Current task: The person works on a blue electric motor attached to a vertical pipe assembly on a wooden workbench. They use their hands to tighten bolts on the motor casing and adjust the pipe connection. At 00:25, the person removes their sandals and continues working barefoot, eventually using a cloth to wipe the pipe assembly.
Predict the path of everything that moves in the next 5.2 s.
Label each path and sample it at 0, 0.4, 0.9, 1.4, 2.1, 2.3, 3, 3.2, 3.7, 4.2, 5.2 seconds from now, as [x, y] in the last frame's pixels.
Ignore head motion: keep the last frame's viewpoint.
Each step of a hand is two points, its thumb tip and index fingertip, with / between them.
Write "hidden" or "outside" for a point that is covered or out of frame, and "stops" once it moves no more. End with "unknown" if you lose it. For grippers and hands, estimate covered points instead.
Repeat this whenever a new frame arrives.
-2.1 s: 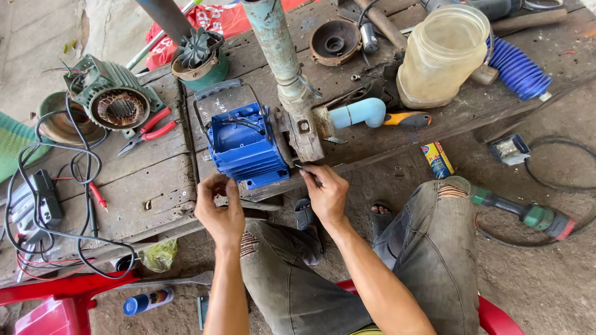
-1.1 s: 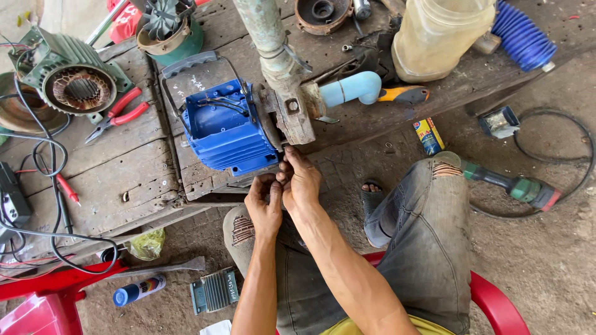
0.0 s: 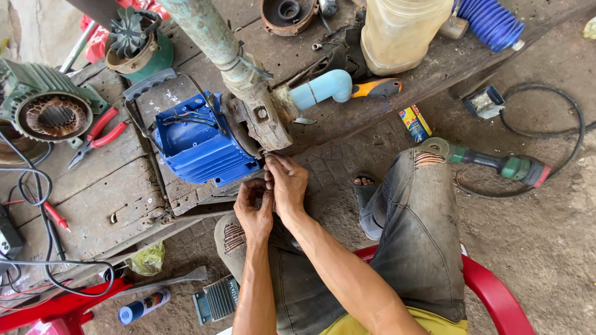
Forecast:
left hand: [268, 189]/[266, 187] [265, 190]/[263, 187] [263, 186]/[261, 180] [251, 193]/[251, 186] [262, 195]/[259, 186] [271, 183]/[265, 176] [270, 151]/[269, 155] stops
right hand: [264, 161]/[264, 158] [262, 154]/[264, 159] [262, 153]/[263, 158] [260, 155]/[262, 157] [259, 153]/[263, 159] [270, 165]/[270, 162] [370, 193]/[365, 188] [376, 192]/[370, 189] [372, 194]/[367, 191] [371, 193]/[367, 190] [304, 123]/[295, 87]

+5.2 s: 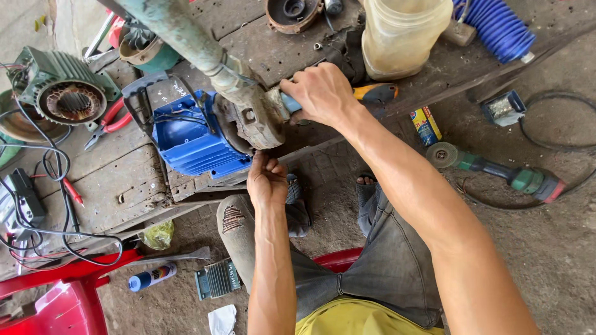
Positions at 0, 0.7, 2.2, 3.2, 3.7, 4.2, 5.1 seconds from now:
left hand: [259, 152]/[259, 155] [261, 157]/[261, 156] [265, 154]/[263, 156] [260, 152]/[261, 159] [257, 167]/[256, 163] [219, 223]/[217, 213] [221, 223]/[220, 215]
right hand: [295, 126]/[286, 91] [291, 131]/[287, 90] [293, 124]/[284, 92] [287, 127]/[273, 95] [258, 149]/[260, 154] [252, 158]/[254, 155] [255, 160]/[254, 157]

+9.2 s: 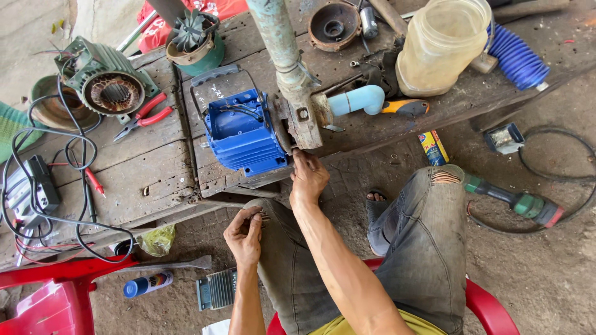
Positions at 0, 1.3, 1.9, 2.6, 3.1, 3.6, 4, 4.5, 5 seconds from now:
blue motor pump with pipe assembly: [270, 126] [281, 117] [272, 131] [278, 130] [274, 129] [271, 130] [266, 135] [263, 141] [260, 147]
left hand: [259, 219]/[260, 212] [279, 101]/[280, 104] [255, 178]/[259, 180] [282, 166]/[284, 170] [282, 167]/[282, 168] [276, 171]/[276, 171] [274, 173]/[277, 170] [249, 184]/[247, 186] [233, 208]/[226, 211]
right hand: [294, 149]/[295, 151] [353, 122]/[349, 94] [339, 188]/[350, 163] [348, 188]/[359, 161] [341, 188]/[346, 158] [339, 192]/[343, 160] [328, 199]/[330, 170] [293, 241]/[307, 198] [266, 260]/[287, 211]

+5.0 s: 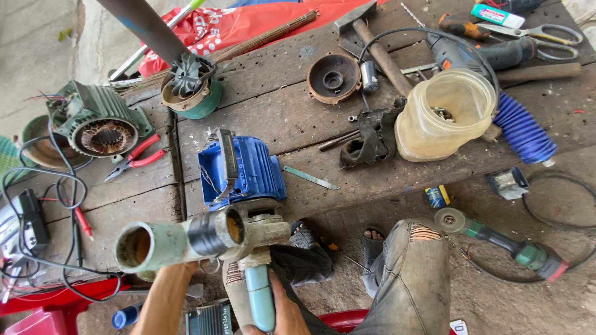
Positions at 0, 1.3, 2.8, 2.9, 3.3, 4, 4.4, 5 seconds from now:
translucent plastic jar of screws: [443, 116] [443, 116] [443, 116] [443, 116] [338, 279] [349, 278] stops
left hand: [218, 263]/[210, 266] [213, 223]/[205, 231] [243, 211]/[251, 210] [246, 211]/[251, 210] [235, 220]/[240, 218] [222, 227]/[220, 227] stops
right hand: [247, 331]/[273, 270] [237, 328]/[262, 261] unknown

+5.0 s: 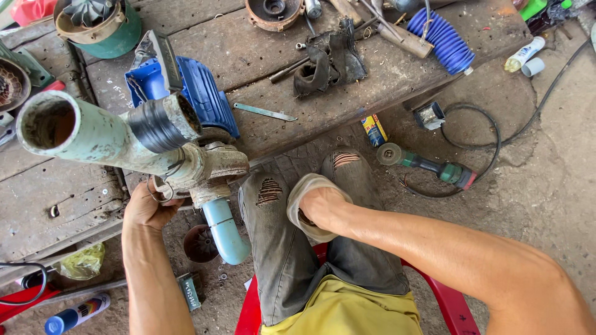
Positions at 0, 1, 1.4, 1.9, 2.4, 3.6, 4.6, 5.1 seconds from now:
translucent plastic jar of screws: [315, 207] [312, 205] [318, 203] [318, 204] [321, 205] [318, 212] [319, 216] [327, 217]
left hand: [170, 183]/[170, 183] [324, 247]/[312, 220] [326, 219]/[319, 209] [323, 212]/[323, 207] [344, 245]/[315, 215] [337, 245]/[309, 210] [335, 248]/[312, 219] [341, 244]/[311, 210]
right hand: [308, 208]/[307, 207] [320, 216]/[320, 221] [329, 208]/[327, 214] [333, 204]/[323, 204] [318, 235]/[317, 234] [342, 221]/[350, 223] [355, 233]/[351, 238] [377, 228]/[367, 221]

